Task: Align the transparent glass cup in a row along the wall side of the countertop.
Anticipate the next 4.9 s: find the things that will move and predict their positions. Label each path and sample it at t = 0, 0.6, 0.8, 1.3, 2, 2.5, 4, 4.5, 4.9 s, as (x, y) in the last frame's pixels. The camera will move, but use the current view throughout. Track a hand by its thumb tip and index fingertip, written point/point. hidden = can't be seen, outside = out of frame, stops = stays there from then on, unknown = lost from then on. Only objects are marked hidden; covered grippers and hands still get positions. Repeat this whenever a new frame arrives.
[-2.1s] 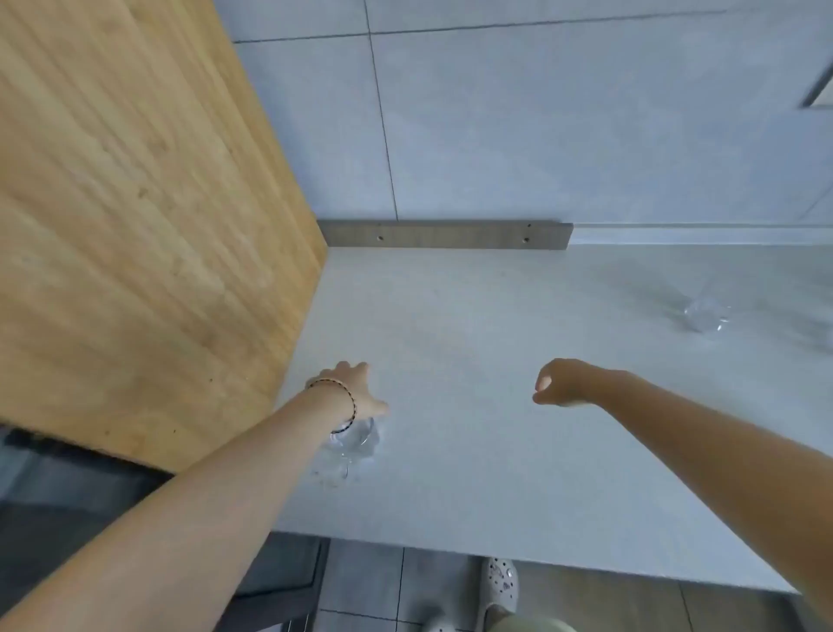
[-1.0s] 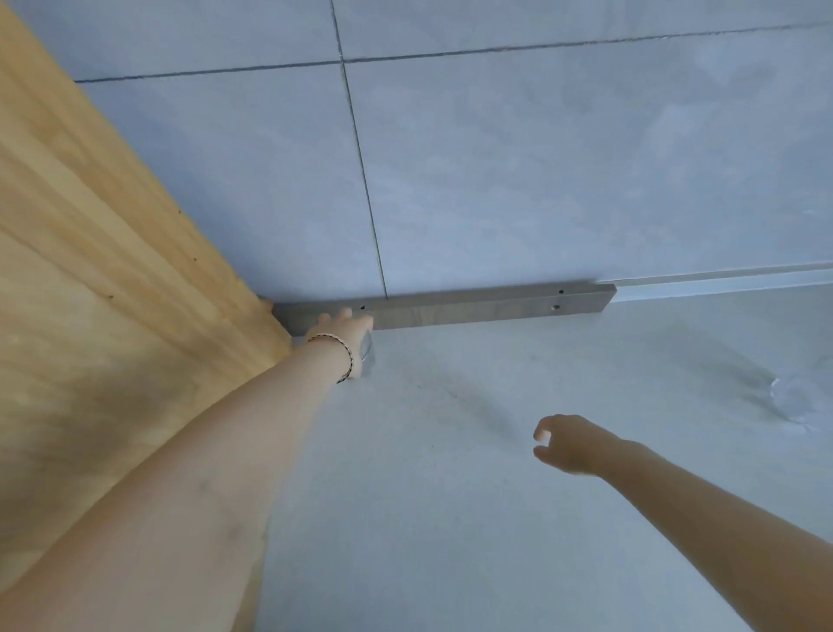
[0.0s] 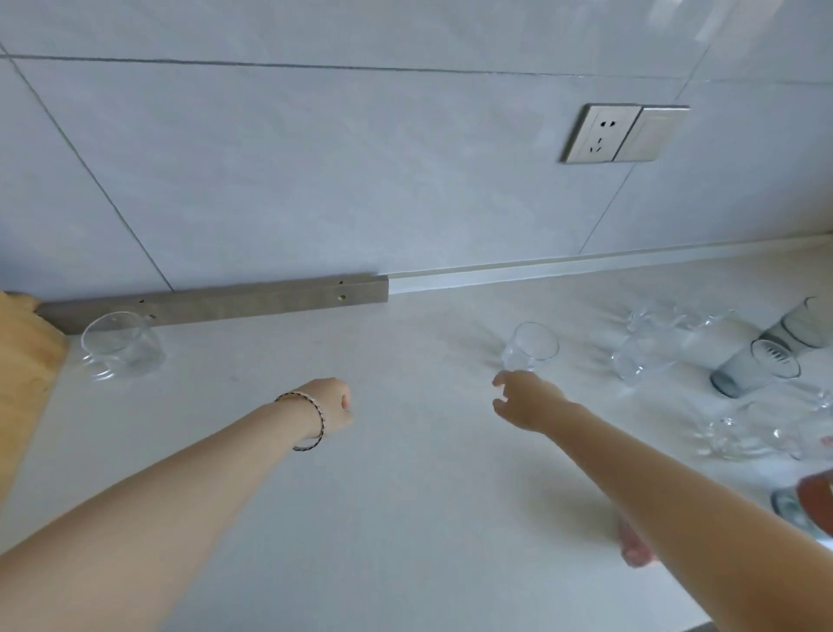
clear glass mug: (528, 348) (526, 349) (499, 356) (260, 336) (216, 331) stops
clear glass mug: (748, 431) (748, 431) (748, 431) (748, 431) (748, 431) (748, 431) (395, 407) (288, 324) (301, 327)
left hand: (342, 408)/(346, 411) (341, 432)/(347, 436) (284, 435)/(290, 441) (111, 434)/(109, 430) (159, 422)/(157, 424) (397, 427)/(401, 432) (290, 486)/(295, 488) (176, 466)/(181, 466) (208, 461)/(204, 459)
right hand: (496, 398)/(495, 383) (514, 360)/(536, 328) (490, 377)/(496, 331) (237, 360)/(259, 305) (264, 391)/(273, 369) (543, 433)/(536, 419) (401, 439)/(377, 384) (291, 344)/(273, 302) (324, 359)/(311, 320)

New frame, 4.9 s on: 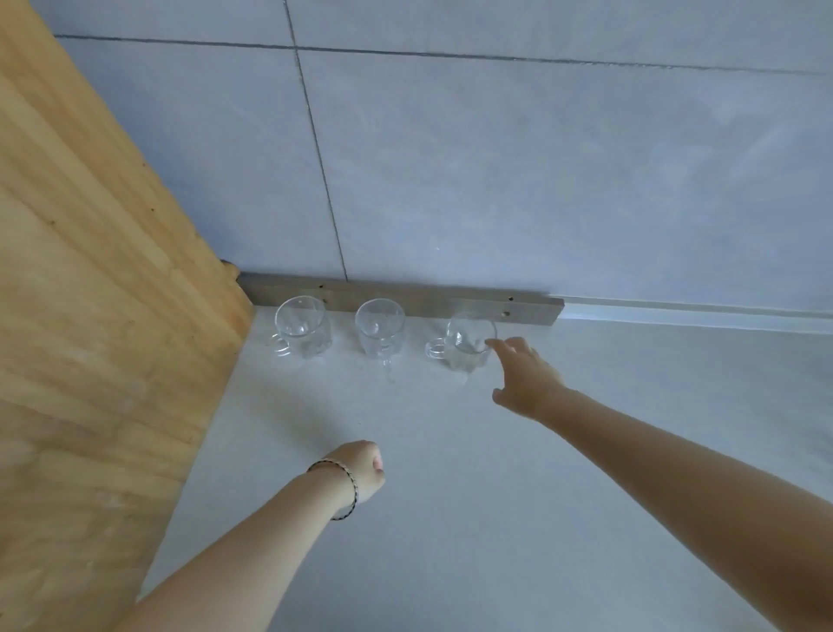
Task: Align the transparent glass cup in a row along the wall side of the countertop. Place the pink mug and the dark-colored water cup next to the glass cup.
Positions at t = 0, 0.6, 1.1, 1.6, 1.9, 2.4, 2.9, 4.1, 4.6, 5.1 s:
pink mug: outside outside outside (640, 412) (572, 346) (610, 355) stops
clear glass mug: outside outside outside outside outside outside outside (662, 349) (641, 354) (641, 354)
left hand: (372, 466)/(376, 469) (639, 571)/(645, 579) (659, 598)/(662, 606) (496, 482)/(499, 488) (462, 445)/(465, 449) (543, 474)/(547, 477) (714, 529)/(719, 535) (559, 461)/(563, 464) (577, 470)/(580, 476) outside
right hand: (498, 388)/(486, 340) outside outside (628, 424)/(623, 378) (554, 358)/(560, 327) (706, 445)/(698, 420) outside (663, 371)/(659, 320) (728, 441)/(720, 396) outside

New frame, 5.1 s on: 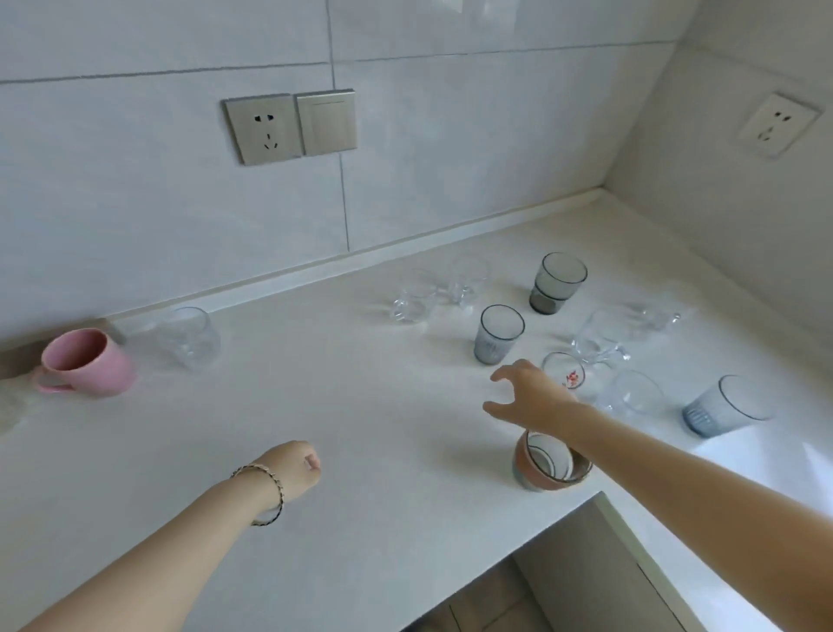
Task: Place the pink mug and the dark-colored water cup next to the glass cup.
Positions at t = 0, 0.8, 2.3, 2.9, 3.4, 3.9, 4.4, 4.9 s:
dark glass with orange band: (549, 459) (454, 448) outside outside stops
ribbed gray glass tumbler: (497, 334) (497, 334) (497, 334) (497, 334) (497, 334) (494, 333) (341, 384) outside
left hand: (312, 463)/(316, 464) (263, 556)/(273, 562) outside outside (299, 445)/(309, 453) (344, 424)/(349, 428) (201, 489)/(208, 494) outside
right hand: (482, 404)/(490, 378) (443, 486)/(452, 413) outside (112, 516)/(138, 491) (446, 407)/(451, 390) (490, 345)/(499, 303) (330, 406)/(325, 351) outside

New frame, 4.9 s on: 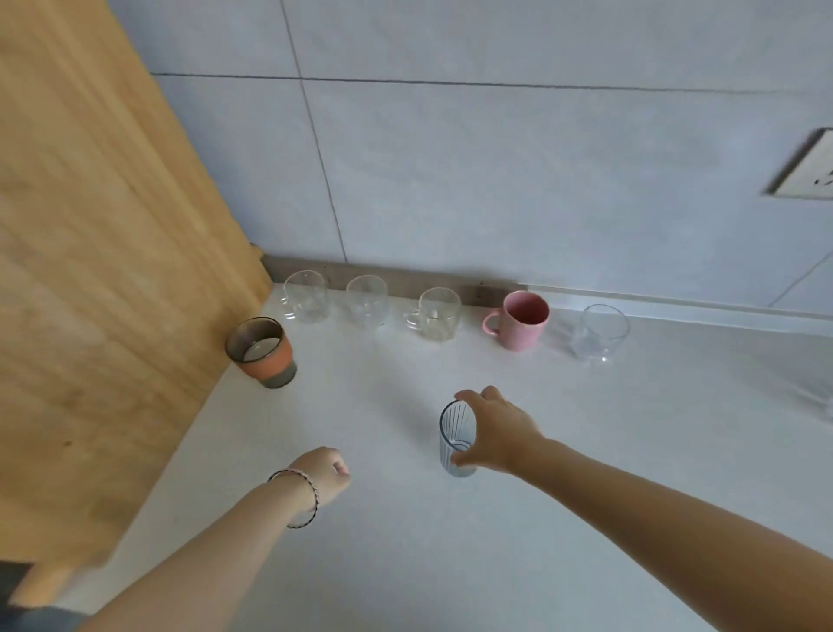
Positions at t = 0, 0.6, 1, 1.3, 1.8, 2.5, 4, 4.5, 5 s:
ribbed gray glass tumbler: (461, 437) (348, 356) stops
clear glass with red print: outside outside outside outside outside outside (427, 367) stops
left hand: (342, 468)/(344, 480) (274, 445)/(273, 451) (365, 438)/(367, 442) (532, 464)/(535, 470) (832, 573)/outside (769, 559)/(792, 580) (371, 452)/(373, 455) (596, 482)/(600, 490) outside
right hand: (450, 457)/(454, 393) (332, 369)/(353, 323) (437, 442)/(442, 424) (651, 523)/(644, 507) outside outside (454, 411)/(470, 379) (775, 553)/(764, 537) outside

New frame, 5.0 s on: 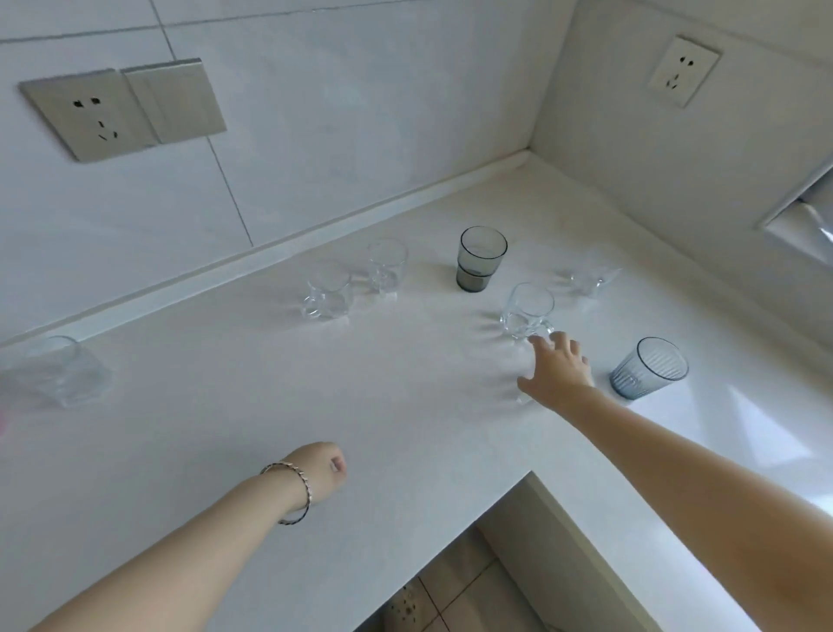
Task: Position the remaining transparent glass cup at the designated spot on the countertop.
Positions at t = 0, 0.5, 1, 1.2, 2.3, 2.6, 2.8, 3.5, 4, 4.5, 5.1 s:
clear glass mug: (541, 378) (505, 379) (209, 461) (59, 509) outside stops
clear glass mug: (387, 265) (387, 265) (387, 265) (387, 265) (387, 265) (387, 265) (387, 265) (387, 265) (365, 332) (136, 449) (65, 452)
left hand: (340, 461)/(341, 471) (330, 452)/(333, 461) (65, 567)/(73, 571) outside outside (141, 510)/(148, 513) (253, 441)/(260, 444) (277, 399)/(284, 399) (223, 457)/(229, 459) outside outside
right hand: (520, 380)/(532, 340) (490, 390)/(503, 346) (174, 498)/(168, 429) (1, 562)/(5, 481) (70, 531)/(101, 487) (285, 430)/(293, 418) (382, 375)/(385, 364) (373, 273)/(390, 240) (356, 350)/(350, 304) (93, 489)/(110, 414) (27, 493)/(72, 417)

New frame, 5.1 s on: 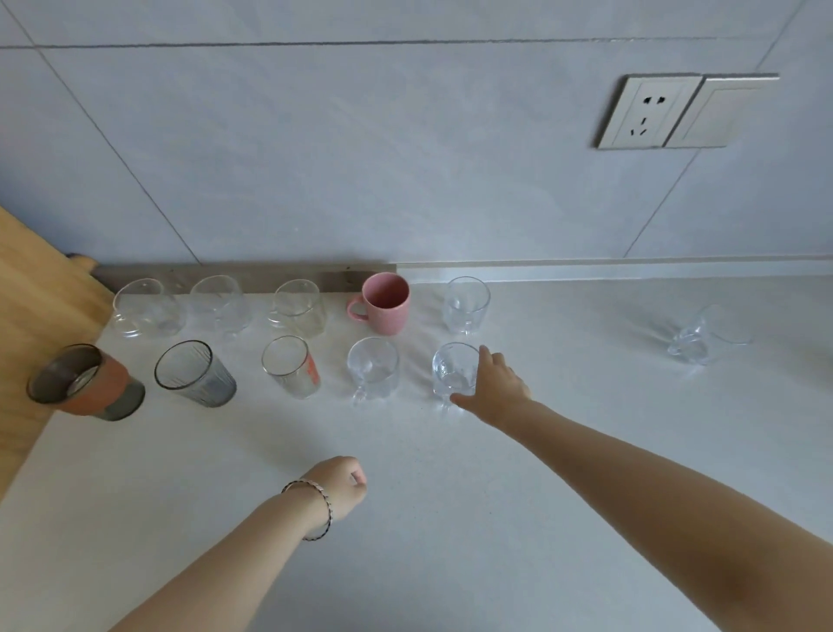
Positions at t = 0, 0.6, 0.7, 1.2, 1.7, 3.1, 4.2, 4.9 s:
clear glass mug: (709, 335) (709, 335) (709, 335) (706, 342) (547, 438) (35, 482) hidden hidden
left hand: (361, 475)/(364, 482) (574, 445)/(579, 451) (596, 447)/(603, 452) (586, 457)/(586, 464) (438, 588)/(450, 599) outside (624, 623)/outside (805, 503)/(829, 521)
right hand: (450, 396)/(481, 351) (730, 400)/(728, 377) (749, 378)/(754, 344) (714, 357)/(718, 313) (565, 483)/(533, 402) outside/(30, 438) outside outside

